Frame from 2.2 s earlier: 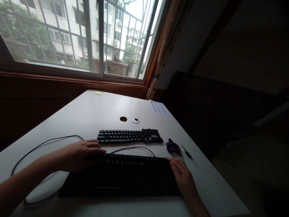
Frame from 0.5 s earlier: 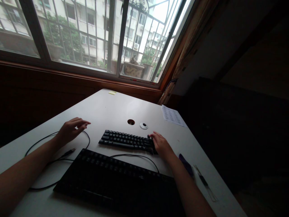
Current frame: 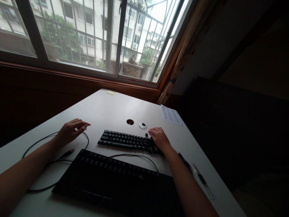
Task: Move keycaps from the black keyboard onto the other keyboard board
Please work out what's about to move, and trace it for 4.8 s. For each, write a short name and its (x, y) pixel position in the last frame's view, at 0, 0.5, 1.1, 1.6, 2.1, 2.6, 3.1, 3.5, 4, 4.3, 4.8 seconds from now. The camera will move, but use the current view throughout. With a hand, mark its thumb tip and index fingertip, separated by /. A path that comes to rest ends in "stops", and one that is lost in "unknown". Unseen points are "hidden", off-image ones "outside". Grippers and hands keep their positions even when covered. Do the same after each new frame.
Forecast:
black keycap: (147, 135) (147, 134) (150, 147) (152, 176) (150, 179) stops
left hand: (87, 127)/(89, 126) (87, 128)/(90, 127) (88, 129)/(91, 127) (88, 128)/(91, 126) (89, 130)/(92, 128) (90, 131)/(92, 129) (90, 132)/(92, 130) stops
right hand: (150, 133)/(147, 132) (146, 134)/(144, 134) (151, 149)/(151, 146) (153, 179)/(153, 179) (152, 182)/(151, 182) stops

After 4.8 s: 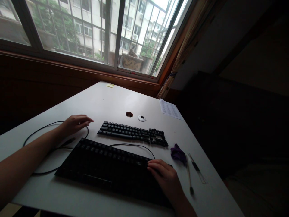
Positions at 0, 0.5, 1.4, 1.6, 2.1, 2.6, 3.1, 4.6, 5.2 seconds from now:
right hand: (150, 167)/(148, 167) (150, 169)/(147, 167) (149, 168)/(149, 169) (150, 168)/(148, 168) (150, 168)/(149, 167) (150, 168)/(147, 167) (150, 169)/(147, 167) (149, 169)/(148, 174) (151, 169)/(147, 168)

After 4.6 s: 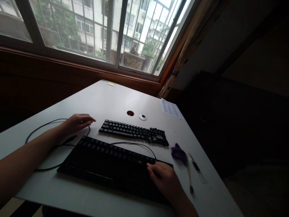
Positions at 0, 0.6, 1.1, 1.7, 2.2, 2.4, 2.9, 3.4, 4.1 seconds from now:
black keycap: (151, 128) (151, 128) (151, 128) (151, 128) (151, 128) (150, 128) (145, 125) (144, 124) (147, 127)
right hand: (150, 168)/(149, 172) (152, 168)/(148, 166) (152, 168)/(149, 168) (160, 152)/(156, 149) (156, 132)/(152, 127) (156, 131)/(151, 127) (150, 128)/(145, 124) (145, 124)/(143, 124) (148, 128)/(147, 126)

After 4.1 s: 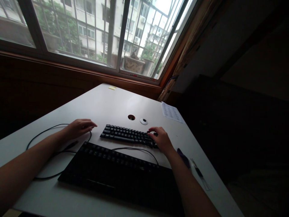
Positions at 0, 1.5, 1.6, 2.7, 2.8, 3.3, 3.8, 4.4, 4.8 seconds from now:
black keycap: (149, 133) (155, 170) stops
right hand: (149, 133)/(149, 131) (158, 175)/(155, 174) (158, 175)/(155, 174) (161, 176)/(155, 174) (161, 176)/(155, 174) (160, 177)/(154, 173) (159, 176)/(155, 179) (158, 175)/(157, 183) (158, 175)/(156, 182)

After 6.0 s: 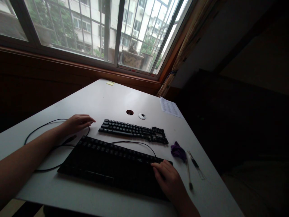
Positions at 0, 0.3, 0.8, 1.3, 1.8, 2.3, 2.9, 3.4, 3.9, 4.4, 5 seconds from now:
right hand: (156, 168)/(152, 166) (156, 168)/(151, 165) (156, 168)/(151, 164) (154, 170)/(147, 162) (155, 167)/(152, 157) (155, 167)/(150, 157) (155, 168)/(152, 158) (161, 161)/(157, 154) (159, 130)/(155, 126) (156, 130)/(152, 126) (153, 129)/(150, 125)

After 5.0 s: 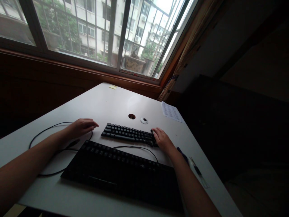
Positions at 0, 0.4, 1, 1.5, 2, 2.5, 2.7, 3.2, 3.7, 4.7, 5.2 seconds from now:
black keycap: (152, 131) (152, 131) (151, 129) (155, 135) (162, 157) (163, 169) (160, 171) stops
right hand: (155, 134)/(152, 130) (154, 129)/(152, 130) (152, 130)/(150, 129) (156, 136)/(156, 133) (163, 160)/(162, 154) (163, 172)/(163, 167) (162, 174)/(160, 172) (162, 175)/(159, 173) (163, 175)/(159, 172) stops

